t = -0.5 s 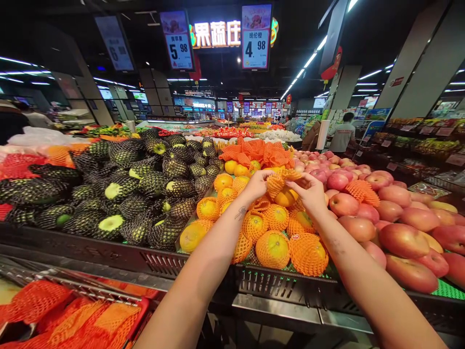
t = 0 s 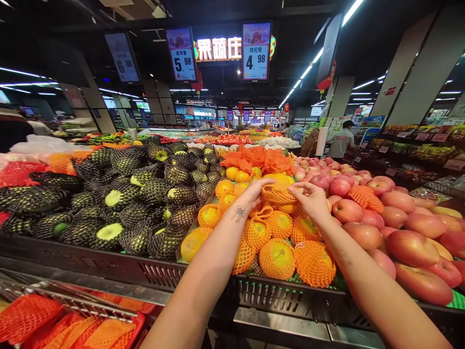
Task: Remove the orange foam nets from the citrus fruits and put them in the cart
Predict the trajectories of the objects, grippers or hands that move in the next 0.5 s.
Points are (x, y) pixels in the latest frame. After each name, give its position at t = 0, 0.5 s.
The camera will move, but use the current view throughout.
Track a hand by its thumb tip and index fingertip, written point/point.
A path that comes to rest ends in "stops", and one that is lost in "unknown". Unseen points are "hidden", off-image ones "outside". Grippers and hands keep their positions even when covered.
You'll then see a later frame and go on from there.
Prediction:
left hand: (278, 181)/(277, 185) (284, 187)/(278, 195)

